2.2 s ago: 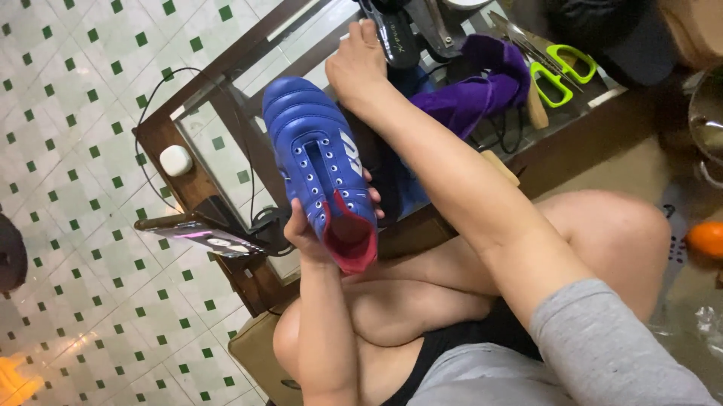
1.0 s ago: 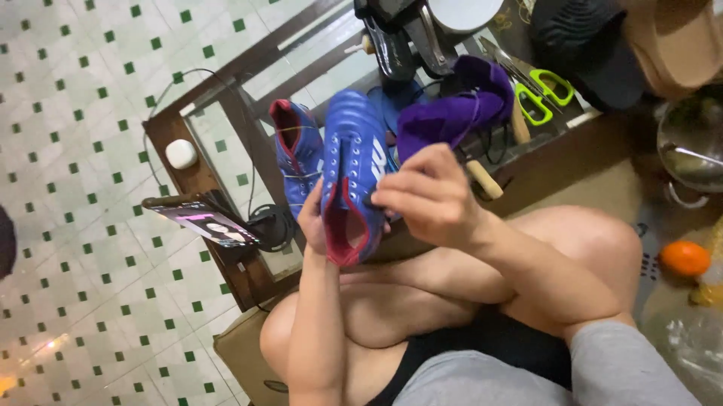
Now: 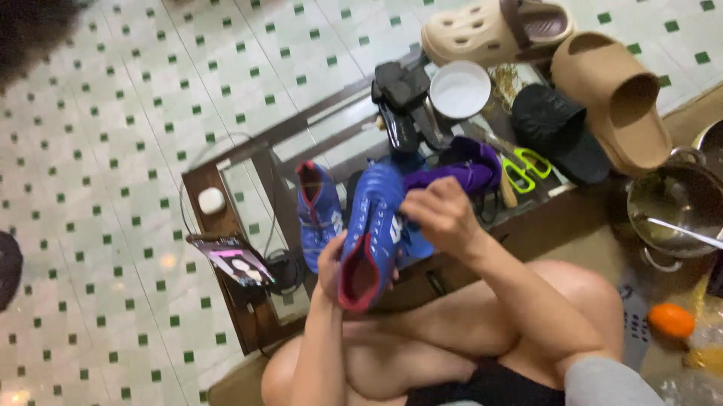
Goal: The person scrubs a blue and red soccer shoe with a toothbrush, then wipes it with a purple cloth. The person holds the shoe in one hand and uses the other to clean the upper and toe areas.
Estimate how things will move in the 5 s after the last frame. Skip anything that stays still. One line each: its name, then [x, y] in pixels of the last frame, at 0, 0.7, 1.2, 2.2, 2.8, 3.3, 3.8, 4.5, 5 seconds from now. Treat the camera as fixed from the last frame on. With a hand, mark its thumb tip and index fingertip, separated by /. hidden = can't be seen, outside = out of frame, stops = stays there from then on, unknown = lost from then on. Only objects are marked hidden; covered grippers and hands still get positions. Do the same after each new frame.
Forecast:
left hand: [347, 229]/[384, 246] [352, 223]/[377, 237] [363, 225]/[377, 238] [353, 221]/[381, 240] [339, 225]/[378, 246] [342, 215]/[388, 248] [342, 216]/[390, 251] [353, 229]/[389, 253] [352, 230]/[381, 250]
right hand: [414, 207]/[401, 210] [389, 241]/[384, 243] [401, 208]/[393, 212] [412, 221]/[395, 225] [383, 247]/[380, 248] [400, 217]/[394, 216] [405, 201]/[398, 206] [396, 222]/[387, 224] [406, 206]/[392, 212]

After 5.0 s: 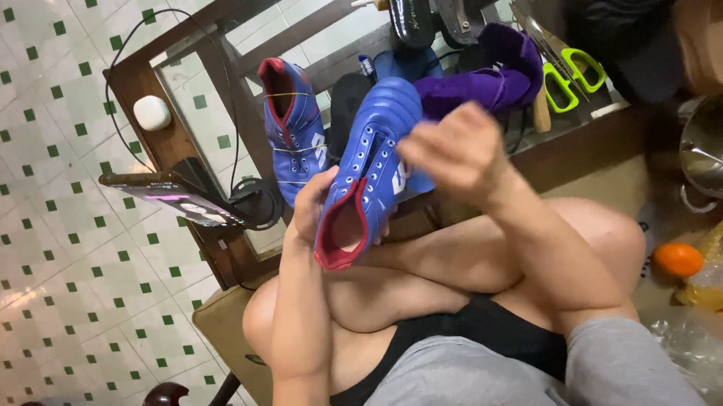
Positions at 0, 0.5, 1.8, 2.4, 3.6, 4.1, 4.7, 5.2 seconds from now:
left hand: [340, 166]/[377, 193] [340, 166]/[367, 185] [346, 178]/[365, 181] [342, 175]/[368, 159] [341, 176]/[365, 154] [342, 176]/[363, 150] [338, 174]/[366, 159] [336, 170]/[361, 185]
right hand: [420, 144]/[397, 148] [427, 138]/[405, 133] [414, 155]/[396, 156] [452, 112]/[428, 115] [398, 183]/[377, 187] [393, 188]/[381, 192] [433, 135]/[408, 133] [438, 130]/[414, 130]

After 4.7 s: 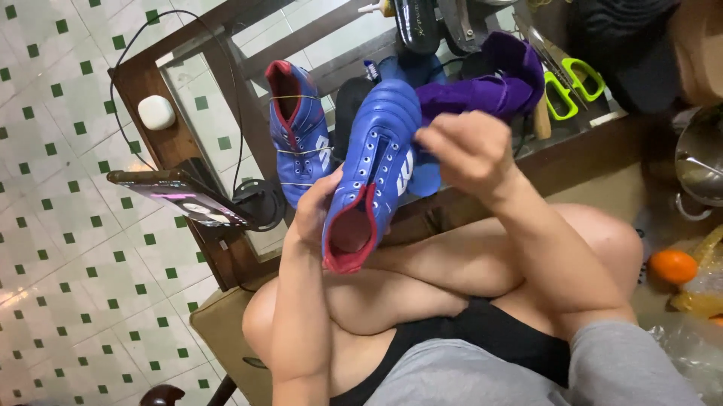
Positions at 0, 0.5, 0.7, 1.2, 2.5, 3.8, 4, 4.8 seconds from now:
blue and red soccer shoe: [374, 174] [371, 172] [368, 165] [361, 165] [376, 179] [376, 173] stops
small dark scrubbing pad: hidden hidden hidden hidden [400, 190] [422, 159] [407, 177] [402, 164]
left hand: [345, 175]/[373, 161] [344, 171]/[368, 186] [334, 162]/[353, 171] [333, 164]/[357, 184] [340, 180]/[363, 162] [346, 177]/[368, 151] [350, 173]/[371, 146] [350, 167]/[365, 141]
right hand: [440, 138]/[415, 135] [445, 134]/[421, 133] [396, 206]/[390, 212] [430, 183]/[408, 173] [421, 183]/[399, 186] [449, 146]/[421, 148] [435, 165]/[405, 171] [415, 161]/[403, 159]

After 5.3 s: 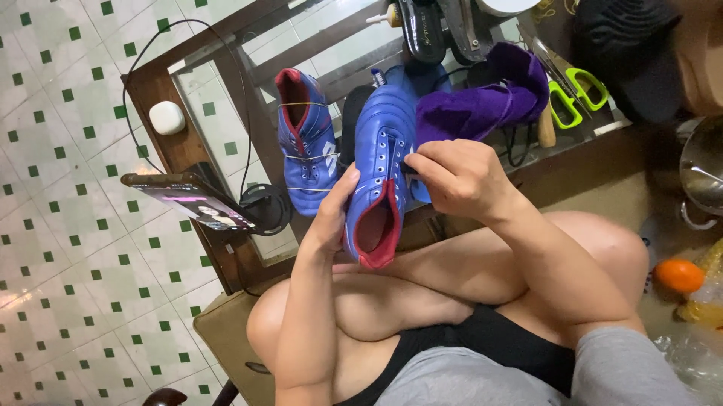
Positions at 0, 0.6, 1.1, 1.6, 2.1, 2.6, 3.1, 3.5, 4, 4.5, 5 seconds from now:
blue and red soccer shoe: [381, 176] [379, 174] [380, 174] [380, 174] [379, 172] [386, 180] [394, 188] [400, 191] [400, 190] [395, 184] [393, 187]
small dark scrubbing pad: [408, 168] [408, 166] [406, 165] [406, 165] [403, 176] [427, 156] hidden hidden hidden hidden [418, 177]
left hand: [361, 172]/[371, 150] [364, 167]/[374, 148] [363, 170]/[374, 153] [366, 169]/[374, 149] [359, 168]/[372, 151] [360, 182]/[376, 156] [373, 185]/[392, 157] [383, 190]/[405, 164] [386, 187]/[409, 167] [377, 190]/[394, 164] [376, 197]/[396, 160]
right hand: [424, 159]/[409, 162] [423, 156]/[408, 160] [420, 156]/[409, 159] [419, 156]/[407, 158] [420, 167]/[400, 165] [446, 141]/[421, 150] [441, 157]/[420, 165] [434, 185]/[416, 186] [420, 190]/[407, 190] [448, 173]/[410, 170] [441, 166]/[411, 167]

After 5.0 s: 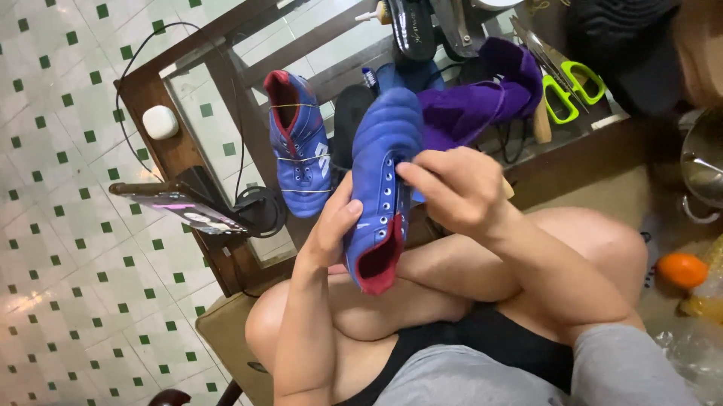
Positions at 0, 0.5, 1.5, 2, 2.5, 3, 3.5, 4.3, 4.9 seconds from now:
blue and red soccer shoe: [382, 189] [386, 190] [390, 190] [397, 191] [396, 190] [397, 190] [399, 190] [402, 193] [395, 187]
small dark scrubbing pad: [404, 179] [413, 170] [431, 151] [446, 135] hidden hidden hidden hidden [428, 154]
left hand: [364, 201]/[385, 162] [369, 204]/[392, 168] [373, 210]/[388, 169] [383, 214]/[391, 173] [386, 215]/[390, 167] [389, 215]/[388, 166] [390, 214]/[389, 165] [398, 213]/[397, 165] [383, 213]/[386, 170]
right hand: [428, 168]/[398, 169] [434, 172]/[402, 168] [452, 138]/[426, 145] [476, 126]/[445, 129] [463, 148]/[425, 147] [459, 156]/[416, 161] [459, 158]/[417, 165] [441, 161]/[409, 168] [437, 144]/[424, 142]

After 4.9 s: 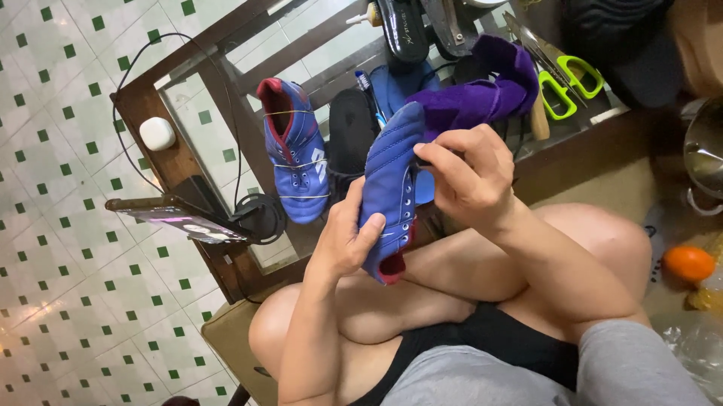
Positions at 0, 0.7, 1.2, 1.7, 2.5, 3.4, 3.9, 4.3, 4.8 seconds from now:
small dark scrubbing pad: [421, 159] [416, 153] [415, 153] [414, 151] [410, 150] stops
left hand: [379, 218]/[382, 174] [379, 211]/[379, 171] [378, 208]/[377, 170] [380, 204]/[378, 169] [380, 201]/[377, 164] stops
right hand: [430, 149]/[417, 148] [413, 153]/[413, 142] [408, 152]/[410, 143] [409, 149]/[408, 140] [408, 147]/[405, 140] [408, 146]/[403, 137] stops

